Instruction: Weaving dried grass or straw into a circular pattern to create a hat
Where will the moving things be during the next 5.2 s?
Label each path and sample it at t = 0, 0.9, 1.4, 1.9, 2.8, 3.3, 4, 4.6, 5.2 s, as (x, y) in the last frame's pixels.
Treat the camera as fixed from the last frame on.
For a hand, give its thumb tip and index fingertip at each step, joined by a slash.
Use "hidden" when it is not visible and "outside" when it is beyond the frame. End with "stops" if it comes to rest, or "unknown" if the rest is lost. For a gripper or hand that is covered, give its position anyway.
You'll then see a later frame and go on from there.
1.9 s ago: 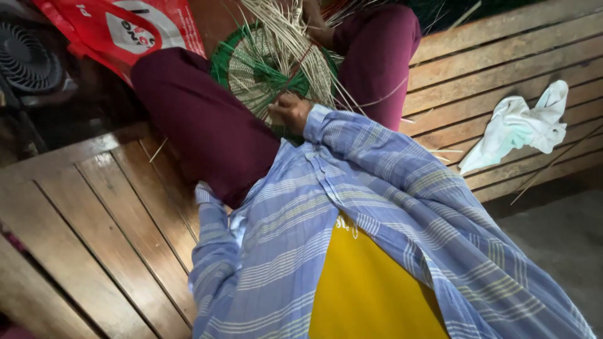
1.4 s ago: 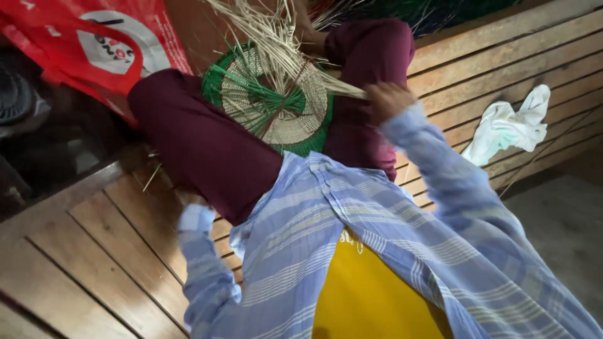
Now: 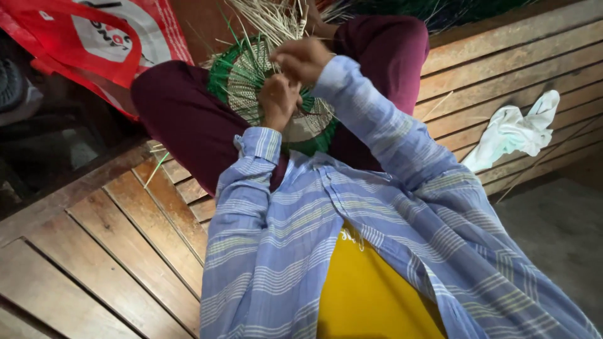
left hand: (301, 82)/(299, 105) (306, 80)/(301, 70) (307, 82)/(305, 72) (298, 79)/(293, 87) (307, 72)/(305, 87) (303, 70)/(306, 84) (303, 77)/(304, 79) (306, 75)/(304, 73) (297, 84)/(306, 71)
right hand: (281, 59)/(284, 68) (306, 85)/(310, 81) (305, 69)/(312, 75) (297, 74)/(307, 78) (317, 71)/(332, 73) (300, 71)/(310, 69) (318, 84)/(326, 79) (322, 66)/(327, 62) (308, 62)/(306, 44)

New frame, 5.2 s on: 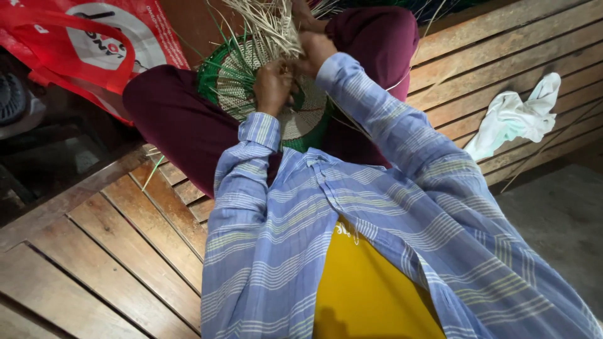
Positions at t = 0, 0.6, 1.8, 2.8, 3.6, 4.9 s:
left hand: (284, 79)/(292, 66) (295, 75)/(286, 81) (299, 66)/(296, 85) (298, 62)/(291, 66) (299, 66)/(296, 84) (293, 62)/(296, 74)
right hand: (294, 56)/(290, 38) (293, 51)/(303, 52) (289, 65)/(296, 63) (300, 53)/(307, 54) (309, 62)/(314, 60) (300, 55)/(300, 48)

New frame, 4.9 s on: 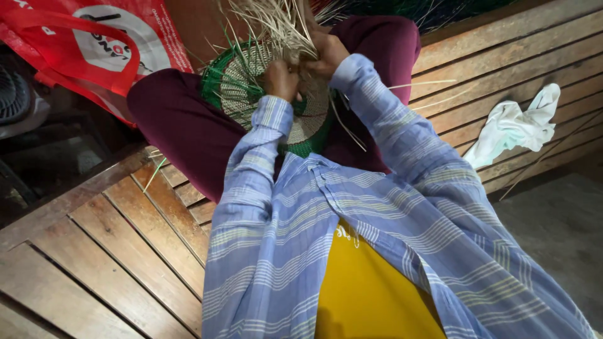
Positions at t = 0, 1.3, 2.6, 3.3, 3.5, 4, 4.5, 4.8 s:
left hand: (297, 66)/(300, 78) (304, 66)/(302, 73) (309, 64)/(306, 77) (302, 60)/(299, 75) (299, 54)/(301, 75) (298, 69)/(294, 67) (246, 26)/(248, 18) (244, 4)/outside
right hand: (304, 60)/(304, 53) (302, 60)/(299, 54) (314, 57)/(305, 35) (305, 57)/(311, 50) (296, 60)/(296, 55) (307, 53)/(307, 48) (326, 89)/(340, 81) (326, 69)/(330, 63)

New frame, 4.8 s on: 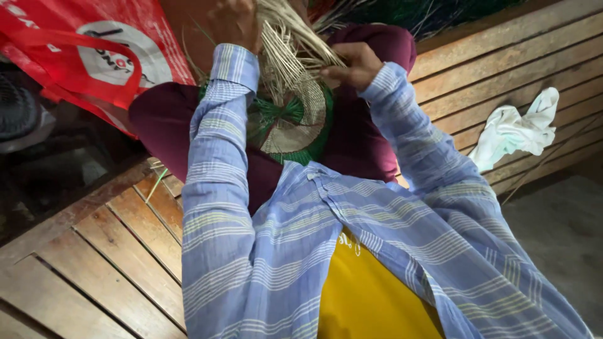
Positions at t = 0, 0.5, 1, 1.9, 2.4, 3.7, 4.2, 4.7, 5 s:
left hand: (240, 16)/(241, 6) outside (244, 58)/(245, 67) (225, 68)/(224, 73) (142, 31)/(135, 31) (282, 54)/(276, 44) (272, 50)/(278, 43) (273, 46)/(281, 19) (269, 45)/(278, 36)
right hand: (321, 78)/(325, 72) (351, 102)/(350, 98) (392, 108)/(380, 121) (394, 131)/(445, 112) (380, 135)/(393, 119) (295, 48)/(305, 58) (284, 15)/(287, 23) (278, 0)/(278, 11) outside/(281, 8)

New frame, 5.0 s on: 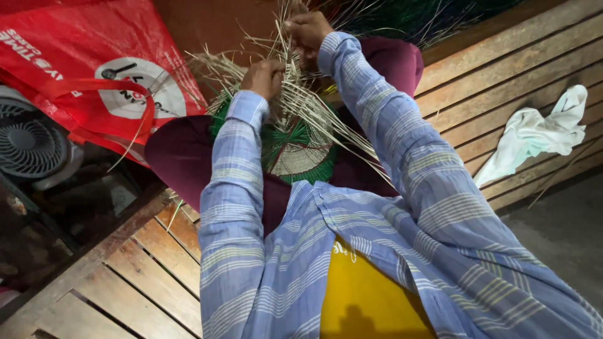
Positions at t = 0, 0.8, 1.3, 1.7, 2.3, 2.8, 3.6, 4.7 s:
left hand: (277, 72)/(285, 62) (295, 74)/(280, 76) (272, 74)/(256, 50) (273, 75)/(275, 79) (283, 71)/(286, 60) (295, 70)/(287, 73) (282, 70)/(280, 64) (290, 67)/(287, 68)
right hand: (283, 24)/(286, 37) (295, 24)/(286, 36) (282, 16)/(276, 31) (281, 73)/(294, 77) (285, 56)/(288, 56) (292, 82)/(291, 83) (291, 53)/(295, 67) (293, 69)/(295, 70)

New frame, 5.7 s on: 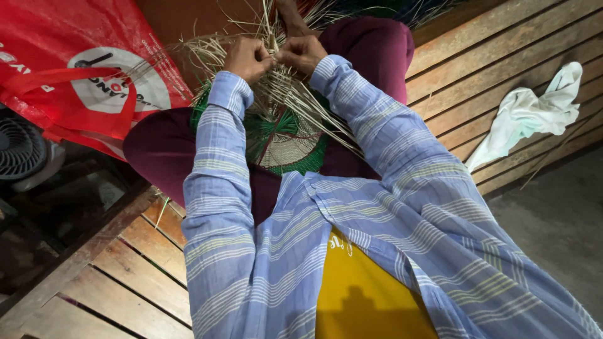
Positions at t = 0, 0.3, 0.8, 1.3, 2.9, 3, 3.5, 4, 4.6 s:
left hand: (270, 61)/(265, 65) (270, 62)/(266, 66) (279, 66)/(268, 60) (265, 72)/(261, 62) (290, 83)/(282, 83) (293, 82)/(275, 83) (208, 36)/(199, 63) (295, 64)/(287, 74) (290, 72)/(279, 75)
right hand: (275, 54)/(279, 60) (276, 58)/(277, 57) (286, 45)/(287, 50) (299, 44)/(308, 58) (344, 16)/(341, 26) (303, 69)/(293, 66) (289, 79)/(290, 77) (366, 9)/(366, 7) (299, 79)/(287, 71)

